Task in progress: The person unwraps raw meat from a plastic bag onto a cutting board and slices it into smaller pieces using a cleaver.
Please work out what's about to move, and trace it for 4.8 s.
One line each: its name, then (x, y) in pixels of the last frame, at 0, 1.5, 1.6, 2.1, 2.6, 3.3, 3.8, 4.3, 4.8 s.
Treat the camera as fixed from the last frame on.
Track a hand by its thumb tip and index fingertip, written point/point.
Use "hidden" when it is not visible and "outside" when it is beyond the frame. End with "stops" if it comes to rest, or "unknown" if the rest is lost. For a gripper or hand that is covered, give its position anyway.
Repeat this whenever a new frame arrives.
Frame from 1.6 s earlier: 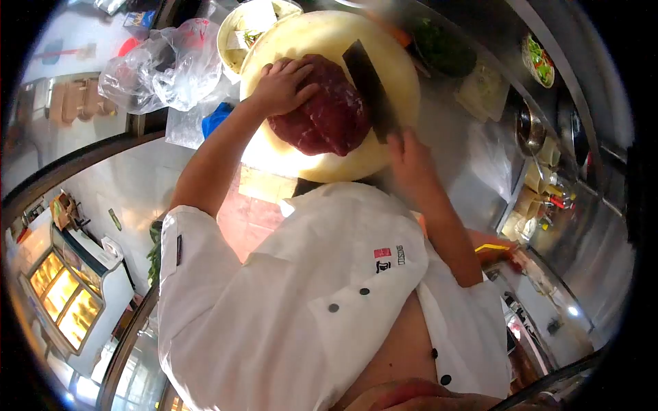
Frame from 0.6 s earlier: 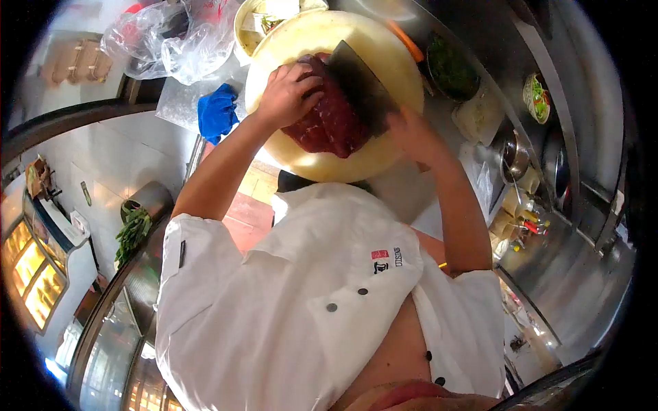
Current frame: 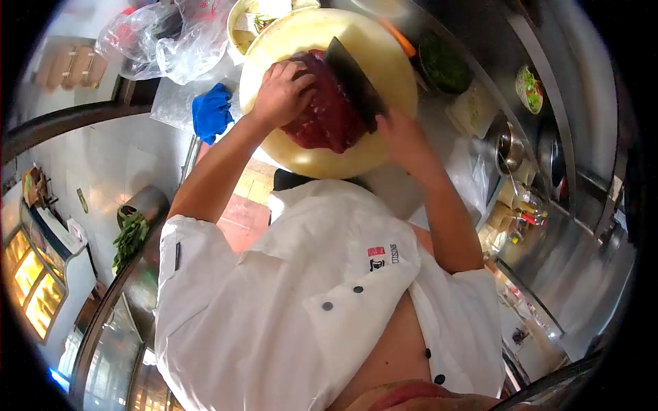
large chunk of raw red meat: (325, 105) (325, 105) (325, 105) (327, 110) (318, 108) (356, 111) (344, 102) stops
steel cleaver with brown handle: (356, 84) (366, 108) (371, 115) (406, 163) (416, 186) (423, 166) (415, 153) (361, 141) (336, 133)
left hand: (310, 92)/(315, 78) (319, 98)/(324, 85) (319, 98)/(324, 85) (344, 87)/(357, 71) (338, 97)/(345, 87) (351, 101)/(340, 85) (321, 114)/(301, 97) (302, 132)/(321, 125) (301, 131)/(318, 126)
right hand: (380, 116)/(386, 115) (388, 144)/(394, 145) (392, 152)/(398, 153) (417, 208)/(421, 207) (416, 226)/(414, 224) (422, 204)/(419, 206) (422, 196)/(421, 197) (375, 187)/(380, 188) (358, 181)/(366, 180)

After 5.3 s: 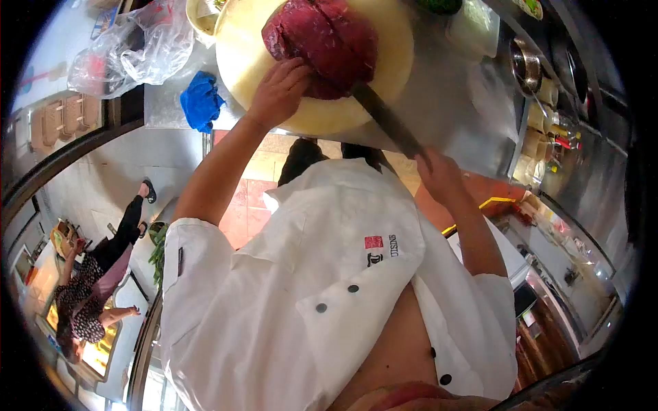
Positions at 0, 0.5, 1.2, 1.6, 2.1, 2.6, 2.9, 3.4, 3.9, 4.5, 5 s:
steel cleaver with brown handle: (386, 118) (367, 99) (358, 106) (370, 106) (314, 59) (290, 37) (284, 31) (265, 11) (272, 20) (284, 44) (300, 52)
left hand: (297, 87)/(308, 77) (312, 99)/(321, 90) (307, 98)/(316, 89) (309, 101)/(320, 89) (305, 98)/(313, 86) (282, 56)/(280, 37) (283, 53)/(285, 37) (285, 58)/(285, 36) (281, 56)/(282, 42) (280, 61)/(273, 47) (284, 62)/(282, 49)
right hand: (417, 157)/(422, 156) (401, 142)/(408, 141) (404, 153)/(410, 150) (404, 149)/(410, 149) (347, 105)/(356, 104) (317, 83)/(329, 80) (307, 78)/(320, 71) (288, 51)/(301, 50) (298, 62)/(311, 59) (313, 81)/(327, 75) (322, 88)/(330, 87)

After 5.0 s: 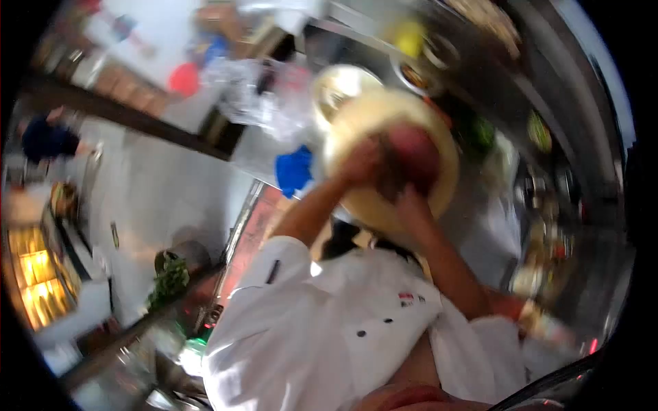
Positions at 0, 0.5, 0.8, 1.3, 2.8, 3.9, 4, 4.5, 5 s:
large chunk of raw red meat: (409, 156) (409, 156) (409, 156) (409, 156) (418, 154) (446, 143) stops
long strip of raw red meat: hidden hidden (383, 169) (381, 169) (333, 196) (388, 171) stops
steel cleaver with brown handle: (392, 164) (393, 167) (391, 161) (414, 212) (406, 166) (431, 172) (426, 166) (408, 165) (409, 165)
left hand: (376, 168)/(376, 157) (382, 166)/(387, 155) (383, 167)/(387, 156) (372, 165)/(354, 159) (336, 187)/(336, 175) (371, 194)/(367, 176) (384, 184)/(386, 165) (395, 177)/(401, 164) (395, 174)/(399, 164)
right hand: (400, 195)/(404, 196) (408, 217)/(413, 209) (404, 205)/(408, 201) (424, 258)/(427, 258) (420, 196)/(423, 193) (442, 208)/(445, 208) (436, 203)/(440, 203) (420, 209)/(422, 204) (418, 208)/(421, 204)

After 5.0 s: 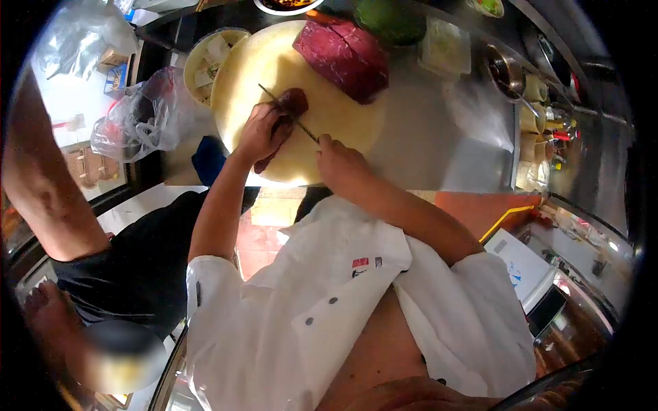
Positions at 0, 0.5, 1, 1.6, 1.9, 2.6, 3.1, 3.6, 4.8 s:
long strip of raw red meat: (281, 123) (281, 123) (278, 123) (266, 116) (269, 116) (282, 119) (290, 123) stops
steel cleaver with brown handle: (288, 112) (326, 97) (344, 107) stops
left hand: (285, 126)/(285, 112) (273, 133)/(264, 115) (273, 155)/(257, 140) (237, 139)/(227, 123) (253, 133)/(237, 132) (270, 135)/(254, 109) (261, 131)/(257, 107) (267, 133)/(264, 110) (278, 160)/(258, 142)
right hand: (320, 156)/(326, 147) (351, 142)/(357, 133) (367, 145)/(372, 139) (365, 140)/(371, 134) (366, 141)/(370, 132) (372, 136)/(377, 129) stops

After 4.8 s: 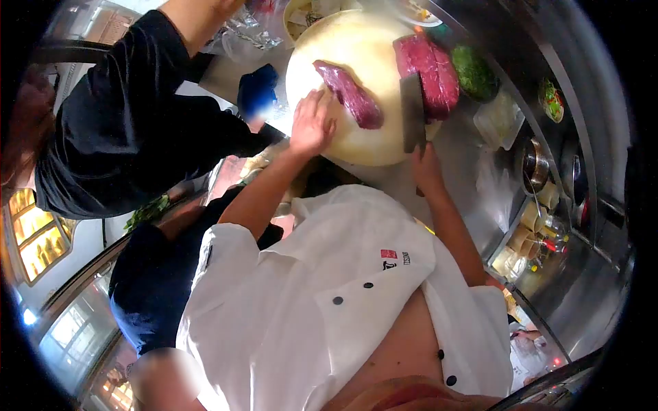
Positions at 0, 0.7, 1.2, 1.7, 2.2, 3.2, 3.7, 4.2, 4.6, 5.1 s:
long strip of raw red meat: (350, 95) (350, 95) (359, 109) (351, 105) (352, 106) (350, 102) (347, 108) (347, 108) (347, 108) (339, 118)
small piece of raw red meat: hidden hidden hidden hidden hidden hidden hidden hidden (368, 85) (389, 120)
steel cleaver with brown handle: (412, 111) (412, 113) (415, 113) (413, 108) (368, 94) (410, 115) (386, 103) (370, 99) (355, 80) (381, 119)
left hand: (332, 121)/(328, 94) (336, 94)/(352, 70) (358, 116)/(349, 100) (338, 132)/(325, 110) (352, 108)/(361, 95) (349, 117)/(343, 94) (352, 108)/(360, 93) stops
right hand: (416, 147)/(420, 145) (414, 150)/(420, 148) (418, 148)/(423, 148) (419, 146)/(423, 146) (386, 142)/(390, 139) (416, 157)/(421, 153) (401, 148)/(404, 144) (391, 143)/(394, 138) (376, 122)/(380, 122) (398, 165)/(402, 156)

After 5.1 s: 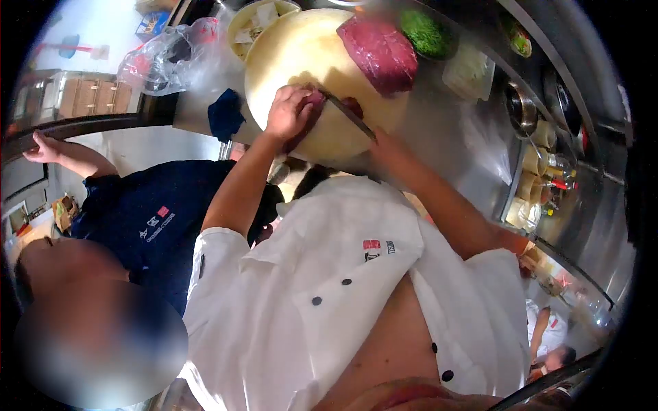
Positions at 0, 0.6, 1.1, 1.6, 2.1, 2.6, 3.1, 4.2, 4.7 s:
small piece of raw red meat: (352, 107) (360, 80) stops
steel cleaver with brown handle: (342, 108) (357, 96) (367, 70) (333, 88) (315, 75) (320, 82) (327, 94) (327, 94) hidden
small yellow box: hidden hidden hidden outside outside outside outside (261, 72) (239, 108)
left hand: (308, 107)/(309, 92) (285, 95)/(214, 71) (308, 139)/(286, 117) (282, 114)/(274, 103) (279, 89)/(269, 83) outside outside (225, 81)/(246, 73) (198, 140)/(218, 109)
right hand: (372, 147)/(374, 138) (377, 129)/(383, 129) (383, 108)/(389, 105) (350, 126)/(358, 105) (333, 114)/(338, 97) (335, 115)/(335, 97) (344, 92)/(347, 79) (247, 53)/(265, 50) (223, 86)/(241, 80)

